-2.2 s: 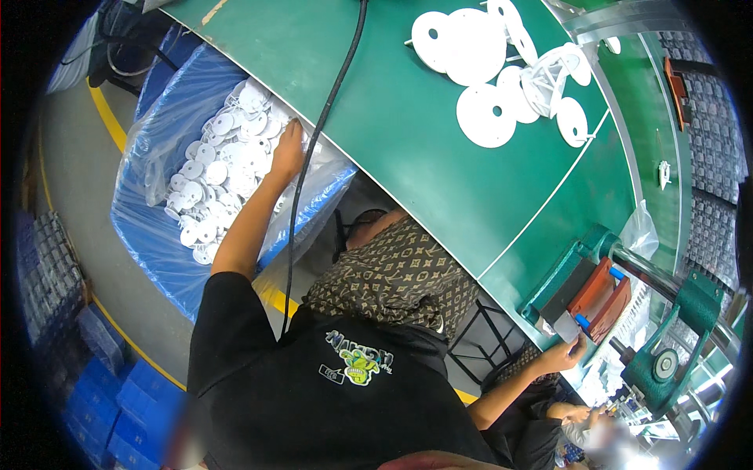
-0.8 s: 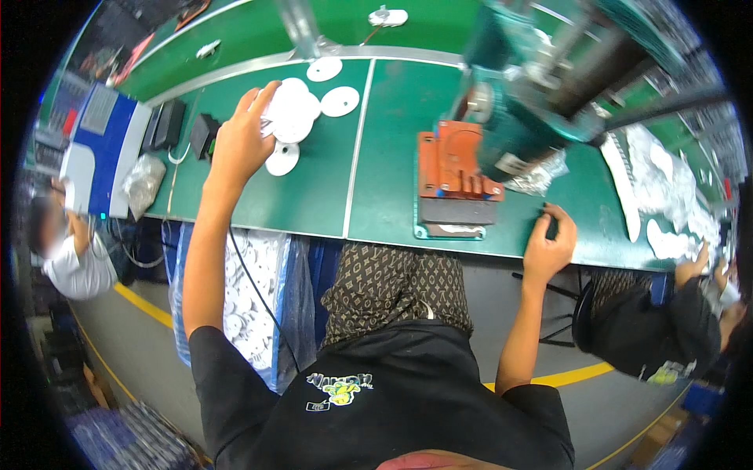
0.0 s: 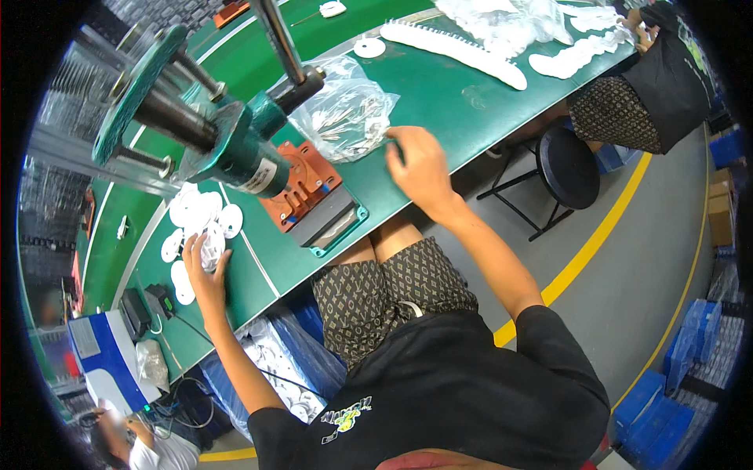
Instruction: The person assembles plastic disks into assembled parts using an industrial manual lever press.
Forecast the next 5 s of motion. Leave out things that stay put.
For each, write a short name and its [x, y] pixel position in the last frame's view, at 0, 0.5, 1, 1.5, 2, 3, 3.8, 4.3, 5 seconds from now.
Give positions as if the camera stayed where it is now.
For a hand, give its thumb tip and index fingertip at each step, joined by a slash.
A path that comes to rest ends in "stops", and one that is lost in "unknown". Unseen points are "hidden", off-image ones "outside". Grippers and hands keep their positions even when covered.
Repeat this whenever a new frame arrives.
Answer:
white plastic disk: hidden hidden [202, 268] [186, 284] [282, 249] [300, 266] [291, 291] [296, 184] [305, 171]
press lever with red knob: [277, 33] [277, 33] [277, 33] [277, 33] hidden hidden hidden hidden [453, 115]
small metal pin: hidden hidden hidden [375, 172] [303, 271] [290, 270] hidden hidden hidden
left hand: [226, 254]/[203, 236] [212, 263]/[197, 249] [209, 263]/[193, 250] [182, 284]/[177, 283] [279, 273]/[258, 256] [307, 291]/[287, 261] [300, 302]/[288, 274] [318, 220]/[292, 190] [330, 198]/[294, 167]
right hand: [391, 146]/[390, 138] [343, 148]/[348, 141] [360, 146]/[357, 137] [383, 179]/[369, 165] [317, 275]/[314, 265] [299, 276]/[297, 266] [310, 299]/[291, 281] [394, 238]/[386, 226] [571, 269]/[541, 268]

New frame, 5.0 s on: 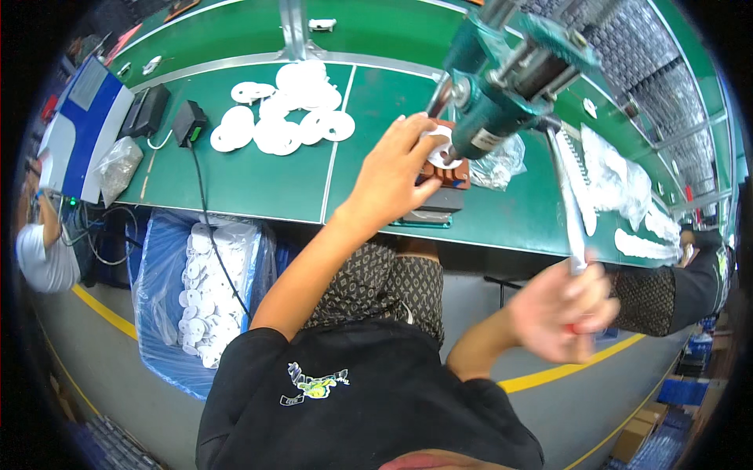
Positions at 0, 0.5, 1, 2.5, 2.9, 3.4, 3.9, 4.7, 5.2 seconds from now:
white plastic disk: [441, 147] [397, 201] [529, 124] hidden hidden hidden hidden hidden hidden
white plastic disk: hidden hidden hidden [351, 177] [355, 173] [355, 179] [380, 210] [384, 206] [437, 166]
press lever with red knob: [568, 206] [502, 13] stops
small metal pin: hidden hidden hidden hidden [483, 159] [481, 191] [379, 226] hidden hidden
left hand: [437, 181]/[438, 137] [392, 216]/[398, 196] [329, 152]/[323, 124] [334, 197]/[343, 171] [346, 194]/[346, 171] [342, 192]/[346, 175] [363, 237]/[366, 214] [346, 225]/[354, 200] [404, 192]/[417, 171]
right hand: [608, 328]/[595, 319] [458, 243]/[516, 212] [515, 135]/[538, 125] [458, 156]/[461, 153] [484, 171]/[488, 169] [484, 201]/[488, 180] [387, 236]/[391, 224] [370, 245]/[378, 236] [470, 207]/[480, 195]

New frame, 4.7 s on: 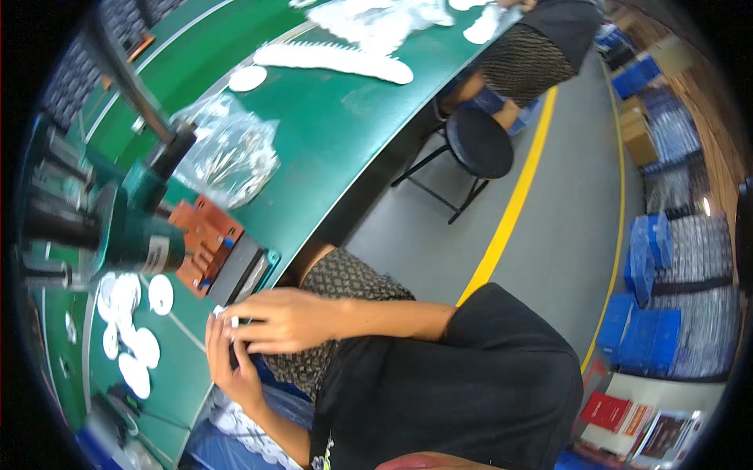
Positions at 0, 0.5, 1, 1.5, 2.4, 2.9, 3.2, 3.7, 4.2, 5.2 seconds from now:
white plastic disk: [224, 315] [205, 257] [195, 225] [183, 226] [254, 75] stops
white plastic disk: [161, 294] [161, 294] [161, 294] [161, 294] [161, 294] [161, 294] [161, 294] [186, 293] [214, 311] [222, 312]
press lever with red knob: [124, 76] [124, 76] [154, 105] [201, 147] [119, 62] [119, 62] [119, 62] [119, 62] [119, 62] hidden
small metal pin: hidden [272, 196] [274, 192] [274, 192] [274, 192] [283, 210] [289, 220] [298, 238] [274, 285] [239, 281]
left hand: [237, 333]/[218, 315] [223, 283]/[208, 263] [217, 240]/[186, 234] [204, 246]/[174, 229] [211, 335]/[220, 321] [195, 337]/[206, 328] [190, 310]/[172, 303] [202, 303]/[166, 291] [193, 309]/[189, 311] [234, 330]/[216, 315]
right hand: [256, 339]/[252, 327] [284, 208]/[279, 190] unknown

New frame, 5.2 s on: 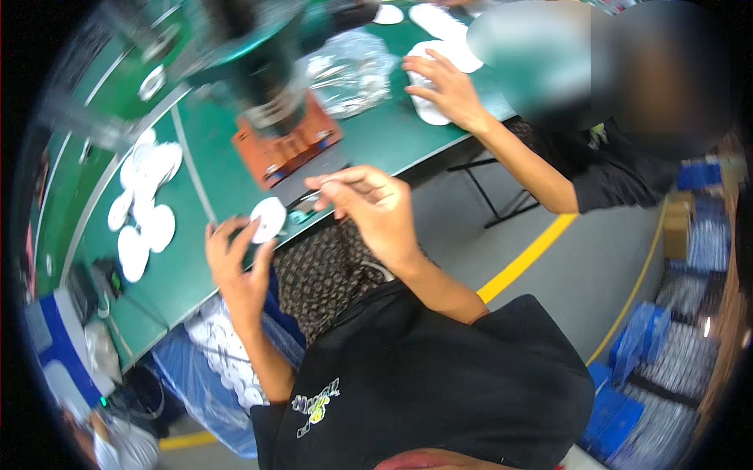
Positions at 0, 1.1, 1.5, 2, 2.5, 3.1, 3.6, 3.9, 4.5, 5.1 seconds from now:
white plastic disk: [267, 220] [269, 221] [271, 220] [271, 188] [270, 124] [283, 122] [351, 224] [446, 92] [371, 16] [391, 18]
press lever with red knob: hidden hidden hidden hidden outside [457, 134] outside stops
small metal pin: [309, 192] [267, 229] hidden hidden hidden hidden hidden hidden hidden hidden
left hand: [266, 243]/[255, 221] [284, 237]/[271, 226] [281, 240]/[269, 225] [276, 216]/[265, 198] [294, 141]/[260, 125] [296, 145]/[267, 104] [342, 233]/[341, 211] [362, 232]/[362, 209] [181, 282]/[182, 273] [179, 232]/[163, 228]
right hand: [330, 188]/[323, 182] [279, 228]/[279, 222] [274, 238]/[274, 228] [352, 174]/[360, 148] unknown

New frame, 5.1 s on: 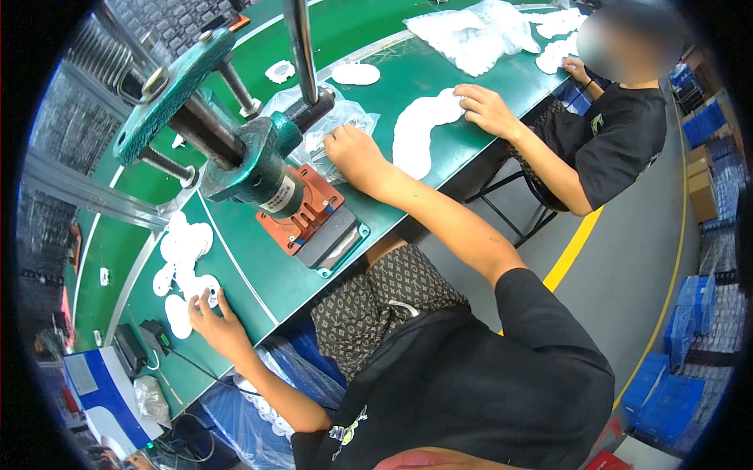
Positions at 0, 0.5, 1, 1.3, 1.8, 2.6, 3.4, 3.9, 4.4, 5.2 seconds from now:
white plastic disk: [206, 290] [253, 278] [277, 267] [275, 266] [281, 267] [282, 270] [304, 240] [293, 191] [289, 188] [374, 174]
press lever with red knob: [300, 47] [300, 47] [300, 47] [300, 47] [300, 47] [300, 47] [300, 47] [284, 51] [383, 155] [253, 19]
small metal pin: hidden [332, 134] [350, 245] [297, 278] [276, 269] hidden hidden hidden hidden hidden
left hand: [218, 295]/[203, 292] [229, 283]/[226, 276] [281, 279]/[259, 250] [279, 280]/[261, 271] [292, 289]/[276, 262] [291, 293]/[269, 260] [297, 262]/[292, 255] [322, 222]/[289, 204] [305, 206]/[273, 174] [294, 280]/[280, 268]
right hand: [336, 156]/[333, 149] [339, 144]/[337, 140] [367, 240]/[371, 229] [313, 283]/[318, 276] [291, 280]/[288, 270] [284, 296]/[279, 280] [388, 252]/[383, 248] unknown

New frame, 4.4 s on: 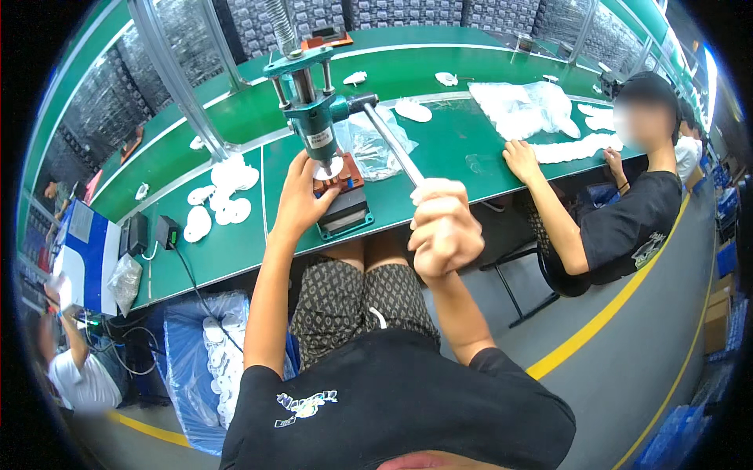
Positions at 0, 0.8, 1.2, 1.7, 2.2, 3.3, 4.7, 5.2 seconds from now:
white plastic disk: [328, 167] [393, 177] [417, 117] [426, 110] [425, 112] hidden hidden hidden
white plastic disk: [239, 210] [239, 210] [235, 220] [228, 219] [288, 222] [309, 234] [332, 166] [332, 170]
press lever with red knob: [397, 147] [343, 35] [343, 35] [343, 35] [343, 35] [343, 35] [418, 78] [409, 51]
left hand: [335, 185]/[321, 151] [301, 230]/[295, 218] [242, 230]/[221, 220] [219, 223]/[223, 222] [271, 215]/[266, 214] [316, 259]/[312, 237] [360, 190]/[333, 168] [342, 198]/[323, 154]
right hand: [448, 213]/[419, 224] [381, 194]/[398, 169] [411, 128]/[424, 111] [422, 111]/[435, 101] [369, 173]/[368, 170] [324, 249]/[323, 239] [569, 72]/[539, 55] [543, 21]/outside

